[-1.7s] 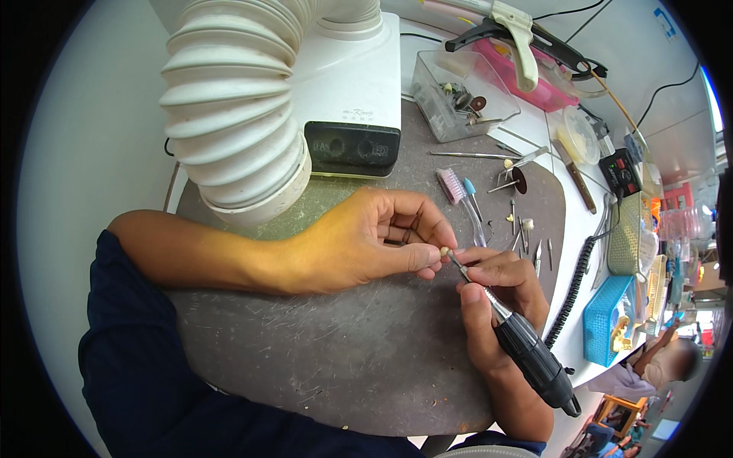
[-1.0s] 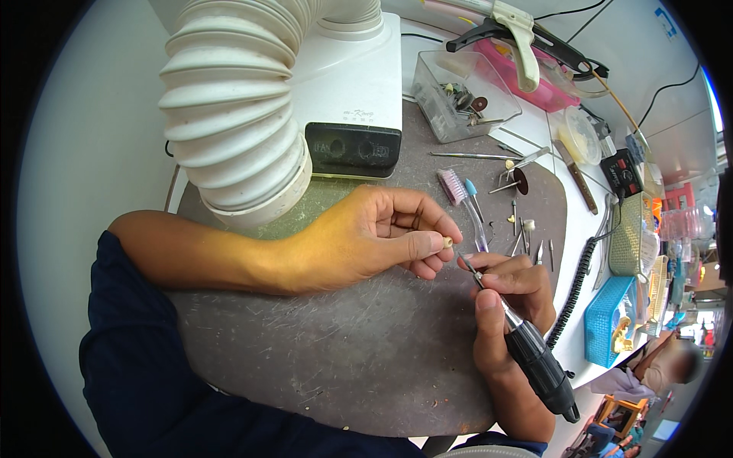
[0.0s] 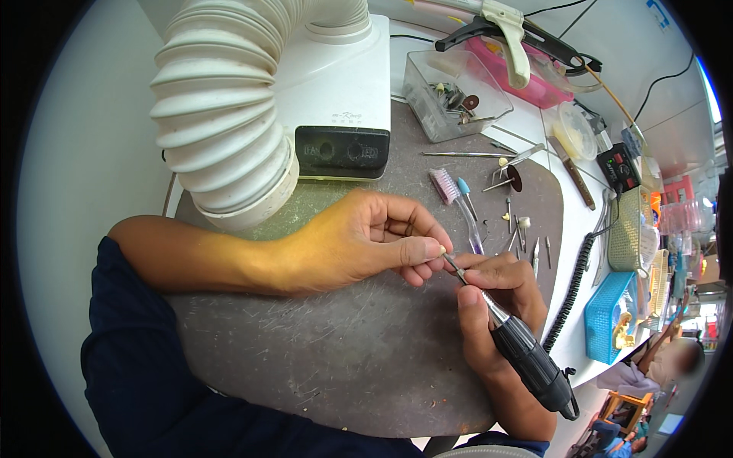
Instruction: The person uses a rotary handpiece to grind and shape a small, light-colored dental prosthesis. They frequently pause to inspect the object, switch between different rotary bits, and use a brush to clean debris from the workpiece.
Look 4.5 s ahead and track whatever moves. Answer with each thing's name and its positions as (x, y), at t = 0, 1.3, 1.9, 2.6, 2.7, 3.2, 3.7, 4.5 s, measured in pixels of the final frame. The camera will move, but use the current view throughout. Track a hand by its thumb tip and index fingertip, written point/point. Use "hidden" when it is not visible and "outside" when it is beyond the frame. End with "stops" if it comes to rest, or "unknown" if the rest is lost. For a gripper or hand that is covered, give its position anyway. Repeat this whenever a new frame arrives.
black rotary handpiece: (521, 349) (491, 326) (496, 314) (498, 315) (493, 310) (496, 312) (526, 346) (523, 344)
small light-colored dental prosthesis: (442, 250) (426, 246) (432, 247) (428, 246) (419, 239) (418, 226) (432, 240) (439, 253)
left hand: (439, 247)/(445, 249) (415, 235)/(417, 235) (418, 238)/(420, 233) (409, 240)/(415, 225) (403, 237)/(409, 220) (410, 221)/(410, 210) (428, 237)/(435, 228) (434, 258)/(440, 245)
right hand: (455, 290)/(470, 278) (439, 272)/(446, 260) (440, 262)/(440, 251) (445, 267)/(442, 256) (442, 266)/(440, 255) (458, 272)/(462, 265) (465, 280)/(471, 273) (459, 278)/(465, 263)

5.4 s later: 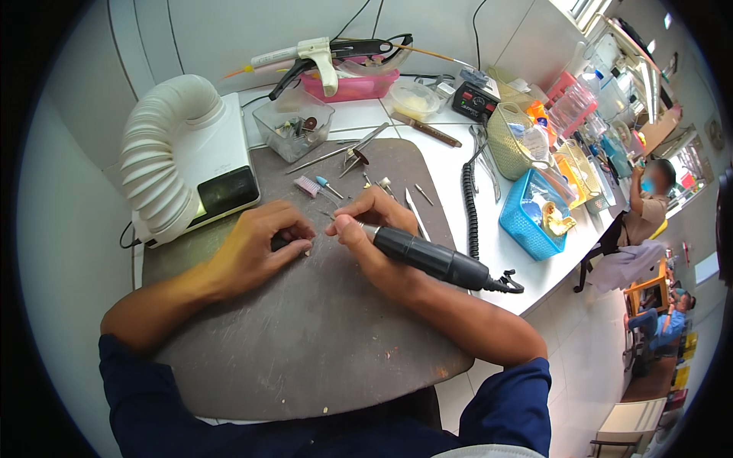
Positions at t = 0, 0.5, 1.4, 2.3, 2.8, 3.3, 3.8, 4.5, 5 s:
black rotary handpiece: (421, 254) (510, 221) (451, 269) stops
left hand: (306, 244)/(306, 232) (285, 300)/(280, 284) (244, 409)/(241, 391) (223, 389)/(215, 368) (192, 345)/(160, 352) (136, 300)/(130, 325) (131, 302)/(112, 303) (140, 291)/(120, 294) (141, 294)/(122, 299)
right hand: (343, 219)/(345, 220) (465, 234)/(468, 235) (574, 265)/(582, 264) (554, 247)/(558, 247) (530, 233)/(546, 242) (518, 228)/(540, 235) (537, 239)/(549, 244) (536, 242)/(550, 247) (542, 244)/(553, 247)

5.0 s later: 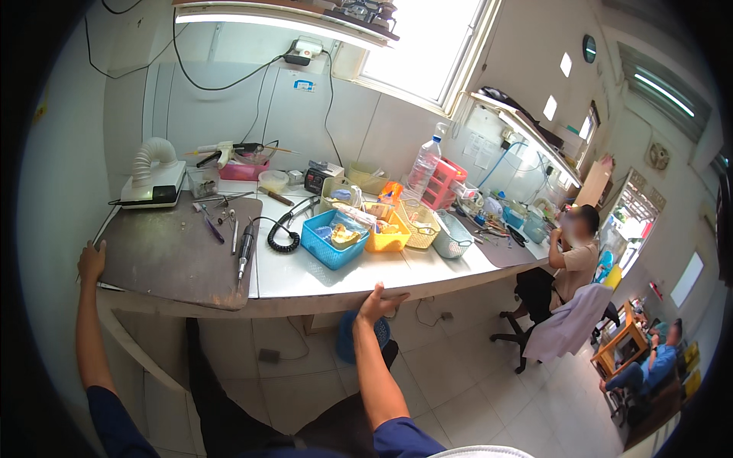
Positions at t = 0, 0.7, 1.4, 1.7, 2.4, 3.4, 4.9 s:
black rotary handpiece: (245, 251) (245, 251) (245, 251) (253, 250) (269, 209) (242, 222) hidden
left hand: (102, 243)/(89, 243) (102, 245)/(87, 247) (180, 209)/(181, 202) (188, 222)/(186, 218) (192, 219)/(191, 217) (215, 217)/(210, 215) unknown
right hand: (380, 283)/(409, 294) (391, 283)/(414, 294) (249, 241)/(277, 256) (249, 247)/(275, 263) (285, 207)/(274, 220) (226, 211)/(229, 209) (224, 220)/(220, 224)

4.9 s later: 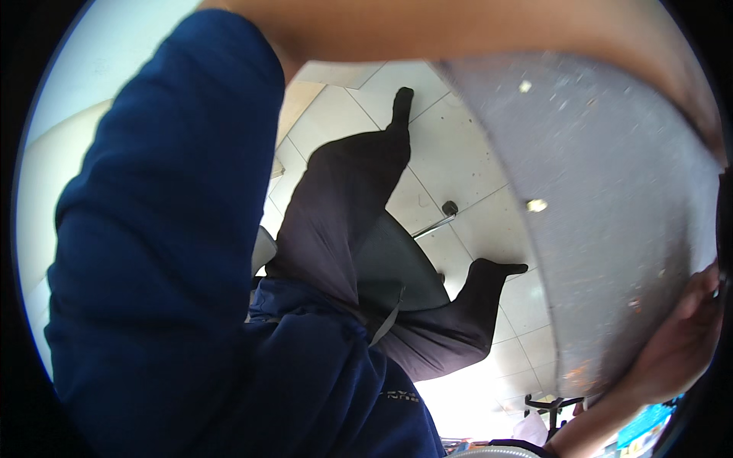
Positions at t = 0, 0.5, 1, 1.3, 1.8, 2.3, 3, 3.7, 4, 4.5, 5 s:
black rotary handpiece: hidden hidden (711, 313) hidden hidden (710, 312) hidden (714, 255) (715, 252) (713, 248) hidden

